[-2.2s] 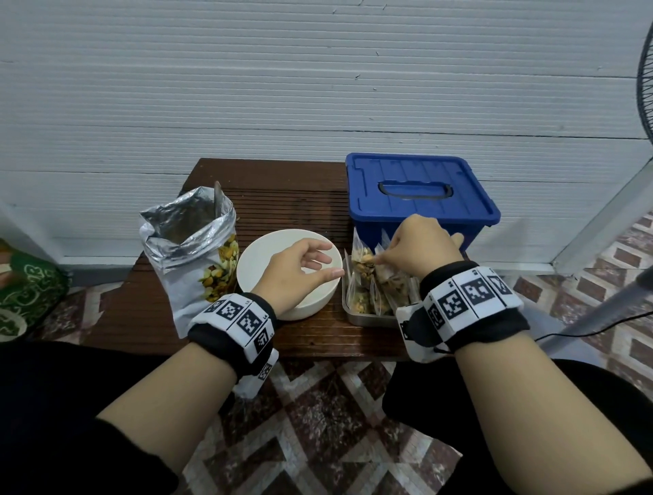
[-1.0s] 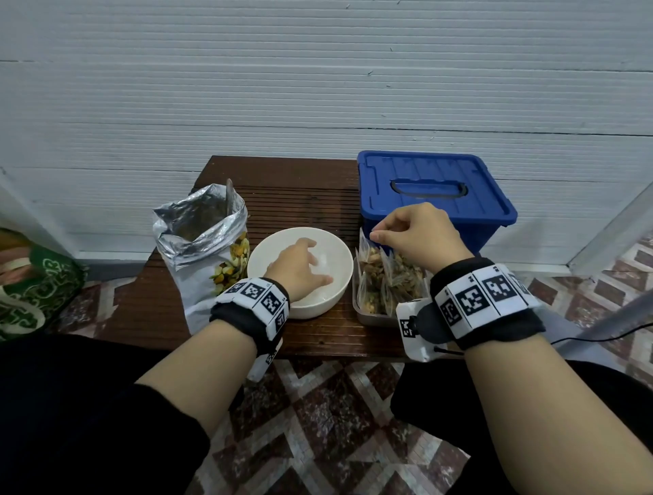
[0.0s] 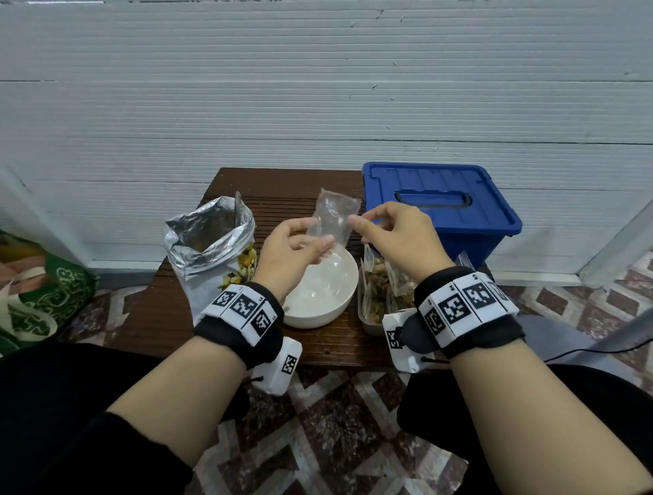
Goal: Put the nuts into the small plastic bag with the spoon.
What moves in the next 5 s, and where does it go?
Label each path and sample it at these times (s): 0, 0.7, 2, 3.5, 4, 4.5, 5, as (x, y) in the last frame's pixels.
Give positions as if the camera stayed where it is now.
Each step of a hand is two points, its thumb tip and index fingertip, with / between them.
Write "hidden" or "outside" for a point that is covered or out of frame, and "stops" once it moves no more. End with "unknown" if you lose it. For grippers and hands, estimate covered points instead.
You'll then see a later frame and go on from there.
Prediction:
metal spoon: (239, 208) (239, 208) (239, 208) (232, 208) (230, 210) (237, 232) (244, 225)
small clear plastic bag: (335, 216) (325, 223) (336, 242) (171, 202) (184, 209) (185, 211) (169, 207)
left hand: (332, 241)/(318, 224) (314, 226)/(295, 213) (359, 262)/(349, 228) (202, 215)/(179, 195) (218, 223)/(197, 201) (219, 227)/(207, 200) (200, 223)/(188, 193)
right hand: (345, 215)/(358, 225) (350, 244)/(357, 207) (351, 224)/(359, 208) (230, 196)/(239, 191) (228, 192)/(224, 201) (242, 212)/(239, 224) (284, 183)/(270, 200)

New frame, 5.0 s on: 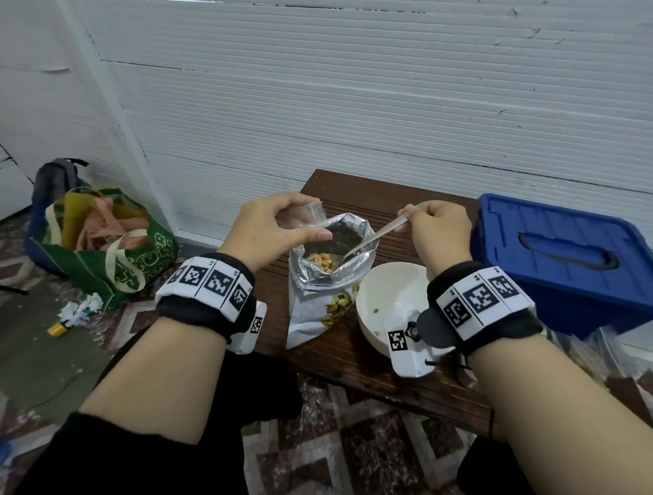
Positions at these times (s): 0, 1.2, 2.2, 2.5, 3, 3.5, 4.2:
metal spoon: (362, 244) (348, 178) (351, 238) (354, 244) (384, 202) (364, 195) (371, 206)
left hand: (331, 238)/(321, 204) (341, 232)/(327, 214) (331, 252)/(321, 222) (333, 247)/(321, 219) (323, 247)/(314, 219) (343, 248)/(329, 220) (329, 228)/(317, 218)
right hand: (412, 209)/(397, 225) (392, 135)/(379, 136) (350, 227)/(347, 242) (385, 204)/(373, 215) (439, 163)/(427, 177) (410, 154)/(395, 169) (414, 155)/(403, 162)

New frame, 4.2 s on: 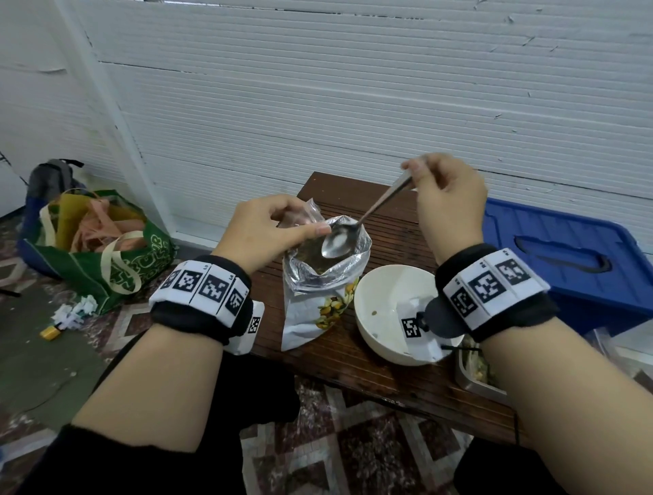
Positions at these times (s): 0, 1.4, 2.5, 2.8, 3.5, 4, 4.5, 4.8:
metal spoon: (370, 210) (366, 232) (366, 159) (392, 178) (357, 237) stops
small clear plastic bag: (302, 217) (292, 214) (306, 207) (289, 217) (292, 216) (312, 203) (427, 246) (495, 283)
left hand: (329, 232)/(317, 221) (318, 226)/(307, 222) (335, 219)/(316, 208) (315, 203)/(302, 202) (322, 203)/(307, 205) (333, 211)/(329, 205) (461, 263)/(445, 209) (492, 317)/(488, 263)
right hand: (413, 160)/(401, 167) (421, 195)/(406, 210) (414, 115)/(401, 113) (457, 132)/(443, 140) (353, 226)/(356, 231) (369, 198)/(369, 213) (447, 223)/(447, 244) (512, 251)/(510, 276)

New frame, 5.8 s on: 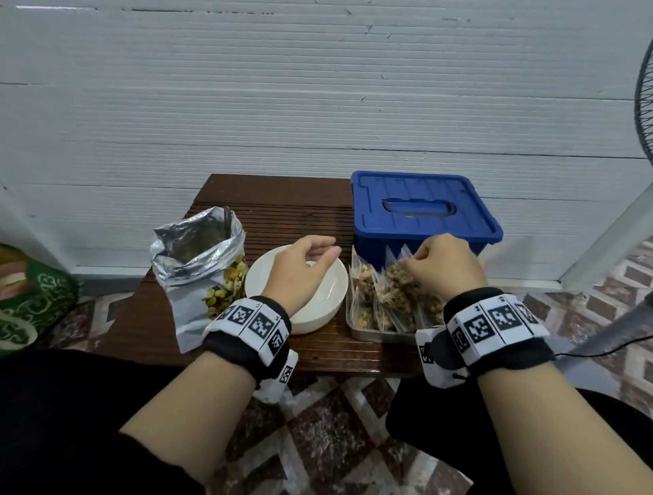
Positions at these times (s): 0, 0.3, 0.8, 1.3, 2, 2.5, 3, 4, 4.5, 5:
metal spoon: (228, 221) (228, 221) (228, 221) (228, 221) (228, 221) (228, 221) (228, 221) (228, 221) (228, 221) (206, 224)
small clear plastic bag: hidden hidden hidden (313, 259) (316, 256) (318, 255) (327, 269) (290, 233) (158, 191) (160, 218)
left hand: (336, 250)/(334, 241) (305, 277)/(295, 261) (337, 299)/(320, 270) (329, 264)/(311, 251) (306, 224)/(298, 240) (324, 245)/(300, 218) (345, 302)/(344, 244) (312, 253)/(302, 218) (185, 204)/(165, 179) (190, 238)/(171, 208)
right hand: (398, 260)/(413, 279) (385, 254)/(405, 266) (386, 241)/(403, 245) (380, 228)/(395, 231) (328, 255)/(343, 267) (336, 252)/(350, 269) (329, 253)/(342, 270) (328, 218)/(327, 233) (238, 212)/(242, 206) (200, 220)/(203, 228)

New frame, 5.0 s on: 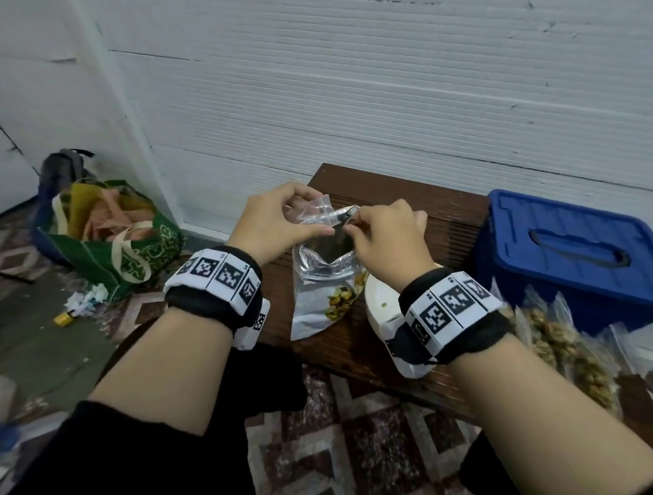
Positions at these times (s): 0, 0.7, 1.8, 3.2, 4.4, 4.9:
metal spoon: (348, 225) (355, 236) (396, 201) (412, 159) (366, 228) (403, 190)
left hand: (334, 236)/(323, 203) (338, 239)/(326, 201) (329, 242)/(322, 204) (328, 207)/(319, 197) (331, 217)/(323, 203) (327, 221)/(318, 204)
right hand: (347, 220)/(345, 228) (350, 219)/(350, 235) (458, 170)/(439, 183) (491, 120)/(477, 124) (412, 188)/(397, 203) (469, 155)/(447, 159)

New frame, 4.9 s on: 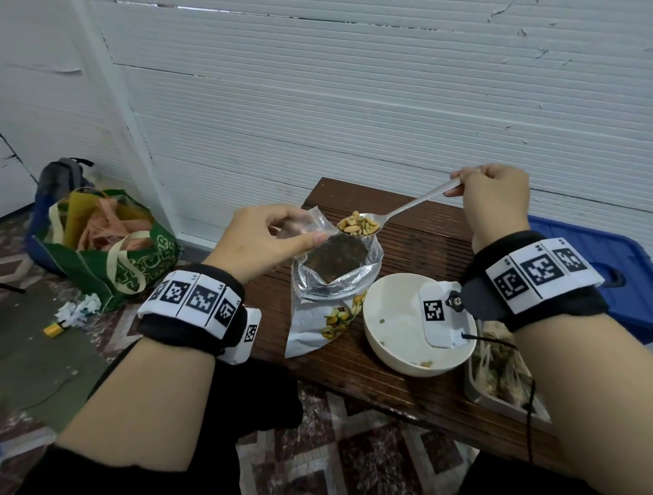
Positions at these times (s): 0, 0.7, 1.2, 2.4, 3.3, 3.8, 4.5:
metal spoon: (402, 208) (377, 170) (368, 232) (378, 237) (400, 207) (379, 209) (405, 198)
small clear plastic bag: (307, 225) (317, 217) (312, 221) (310, 222) (315, 235) (319, 236) (315, 230)
left hand: (328, 239)/(319, 222) (337, 232)/(327, 216) (330, 233)/(322, 221) (328, 233)/(321, 221) (338, 250)/(329, 228) (339, 251)/(330, 224) (334, 241)/(328, 221)
right hand: (467, 176)/(446, 179) (429, 124)/(415, 125) (385, 195)/(376, 197) (429, 196)/(412, 209) (461, 168)/(441, 177) (429, 170)/(411, 187) (476, 159)/(459, 161)

